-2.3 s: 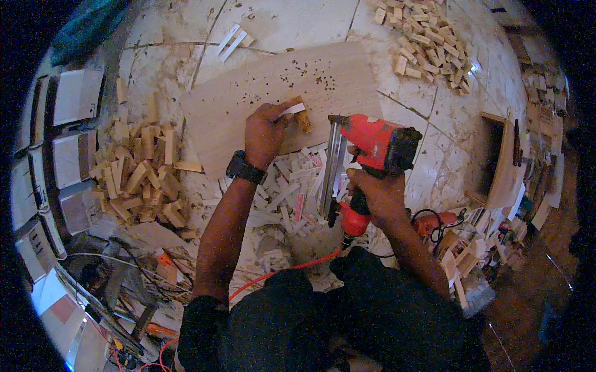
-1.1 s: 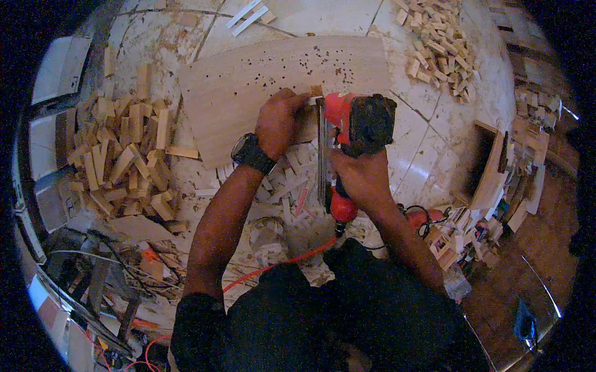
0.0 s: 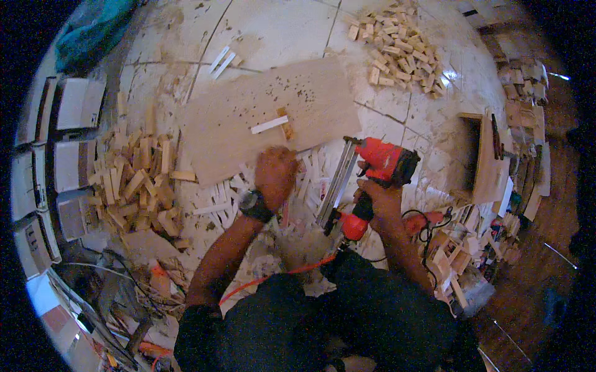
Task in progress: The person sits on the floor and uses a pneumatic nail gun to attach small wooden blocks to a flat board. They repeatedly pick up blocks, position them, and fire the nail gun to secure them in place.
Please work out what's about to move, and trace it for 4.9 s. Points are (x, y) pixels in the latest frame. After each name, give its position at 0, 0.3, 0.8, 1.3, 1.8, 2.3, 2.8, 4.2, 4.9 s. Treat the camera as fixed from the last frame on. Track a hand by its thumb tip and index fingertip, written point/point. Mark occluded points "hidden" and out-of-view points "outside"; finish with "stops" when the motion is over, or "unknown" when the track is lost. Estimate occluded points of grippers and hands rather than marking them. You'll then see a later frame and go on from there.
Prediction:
red pneumatic nail gun: (372, 175) (375, 178) (367, 172) (357, 170) (333, 160) (330, 156) (327, 158) (314, 153) (376, 170)
white strip: hidden hidden (277, 144) (270, 142) (277, 134) (275, 133) (273, 133) (272, 131) (222, 83)
left hand: (293, 166)/(291, 156) (305, 179)/(299, 175) (277, 150)/(276, 142) (272, 148)/(272, 149) (276, 139)/(278, 145) (281, 139)/(279, 140) (281, 138)/(279, 142) (280, 133)/(279, 136) (249, 117)/(243, 114)
right hand: (361, 183)/(367, 167) (359, 190)/(367, 175) (352, 185)/(358, 167) (340, 183)/(345, 165) (318, 177)/(323, 162) (314, 173)/(320, 163) (309, 171)/(316, 158) (302, 163)/(307, 154) (361, 176)/(367, 159)

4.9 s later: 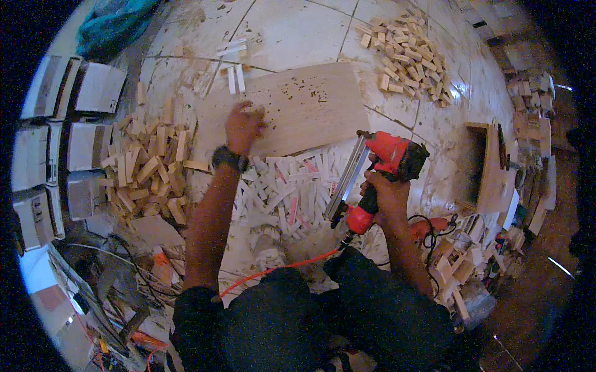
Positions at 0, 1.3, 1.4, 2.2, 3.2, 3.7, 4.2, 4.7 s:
pale wooden block: hidden (296, 132) (296, 132) (298, 120) (289, 124) (289, 124) (296, 118) (298, 120)
left hand: (264, 114)/(258, 112) (296, 133)/(281, 128) (296, 134)/(281, 129) (294, 124)/(299, 120) (326, 171)/(328, 167) (324, 167)/(327, 162) (302, 127)/(302, 101) (301, 136)/(290, 99)

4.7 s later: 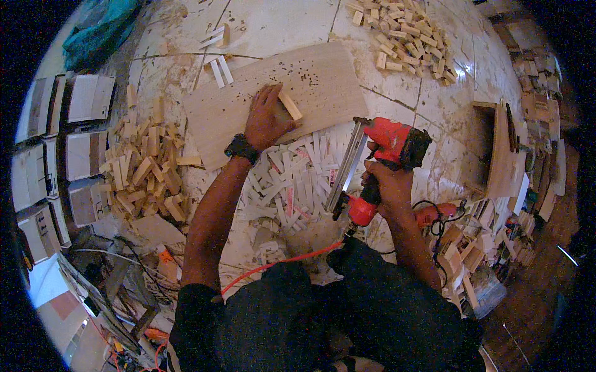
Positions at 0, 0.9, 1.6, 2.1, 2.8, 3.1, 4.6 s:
red pneumatic nail gun: (385, 156) (385, 156) (386, 159) (374, 148) (328, 128) (323, 123) (318, 116)
left hand: (295, 123)/(280, 85) (291, 123)/(287, 101) (319, 150)/(322, 147) (281, 107)/(279, 107) (282, 106)/(281, 103) (285, 108)/(284, 104) (289, 104)/(288, 100)
right hand: (368, 164)/(373, 148) (367, 164)/(373, 147) (369, 166)/(375, 149) (355, 161)/(361, 143) (309, 140)/(317, 129) (307, 137)/(312, 128) (306, 128)/(312, 117)

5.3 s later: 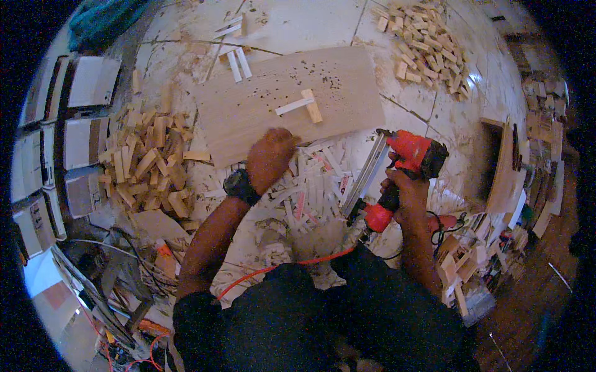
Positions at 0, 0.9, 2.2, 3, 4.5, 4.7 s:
red pneumatic nail gun: (402, 167) (405, 168) (394, 162) (363, 144) (341, 136) (348, 133)
white strip: hidden hidden (312, 122) (300, 111) (292, 115) (295, 117)
left hand: (286, 148)/(292, 138) (286, 139)/(285, 135) (291, 133)/(286, 123) (288, 124)/(267, 104) (292, 121)/(272, 100) (292, 121)/(273, 99)
right hand: (389, 172)/(393, 158) (393, 172)/(398, 157) (378, 170)/(384, 151) (345, 157)/(350, 141) (326, 147)/(329, 132) (333, 147)/(339, 134)

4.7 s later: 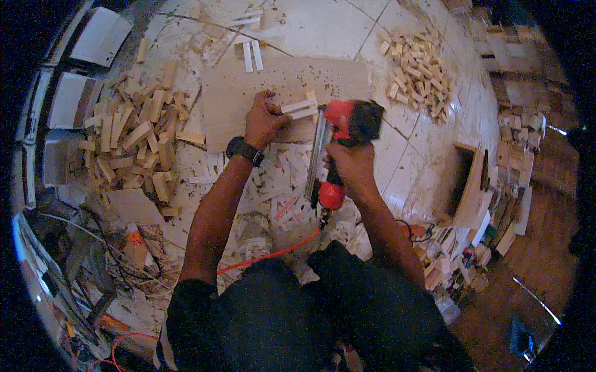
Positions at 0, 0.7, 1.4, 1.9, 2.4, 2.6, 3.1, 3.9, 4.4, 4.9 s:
red pneumatic nail gun: (345, 137) (385, 167) (389, 174) (391, 178) (393, 179) (399, 185) (399, 177) (395, 180) (390, 184) (387, 181)
pale wooden block: (313, 103) (246, 31) (230, 26) stops
white strip: (297, 106) (238, 40) (216, 32) stops
white strip: (304, 113) (247, 40) (223, 35) stops
pale wooden block: hidden hidden hidden hidden hidden hidden hidden (294, 118) (301, 120) (312, 115)
left hand: (288, 120)/(273, 96) (231, 74)/(224, 64) (217, 56)/(207, 49) (197, 45)/(187, 41) (269, 174)/(272, 157) (259, 174)/(261, 158) (168, 144)/(158, 136) (296, 118)/(290, 106) (310, 129)/(288, 108) (313, 126)/(307, 110)
right hand: (330, 147)/(336, 137) (373, 170)/(379, 157) (376, 180)/(382, 167) (378, 182)/(386, 169) (381, 185)/(389, 170) (386, 190)/(394, 172) (391, 181)/(396, 165) (382, 187)/(388, 169) (379, 189)/(383, 172) (375, 188)/(378, 173)

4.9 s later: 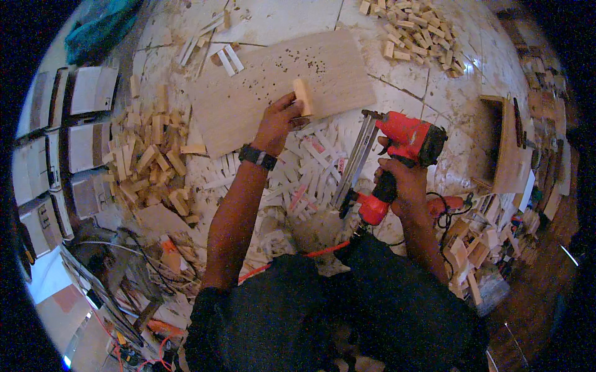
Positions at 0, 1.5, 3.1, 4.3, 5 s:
red pneumatic nail gun: (396, 152) (388, 148) (331, 126) (322, 125) (383, 136)
pale wooden block: (303, 98) (288, 102) stops
white strip: hidden (292, 103) (290, 113) (291, 112) (281, 94)
left hand: (305, 109)/(299, 94) (286, 108)/(287, 102) (285, 117)/(286, 116) (289, 114)/(289, 114) (274, 100)/(270, 97)
right hand: (382, 162)/(385, 143) (372, 159)/(376, 139) (317, 148)/(320, 134) (310, 144)/(311, 131) (366, 144)/(372, 128)

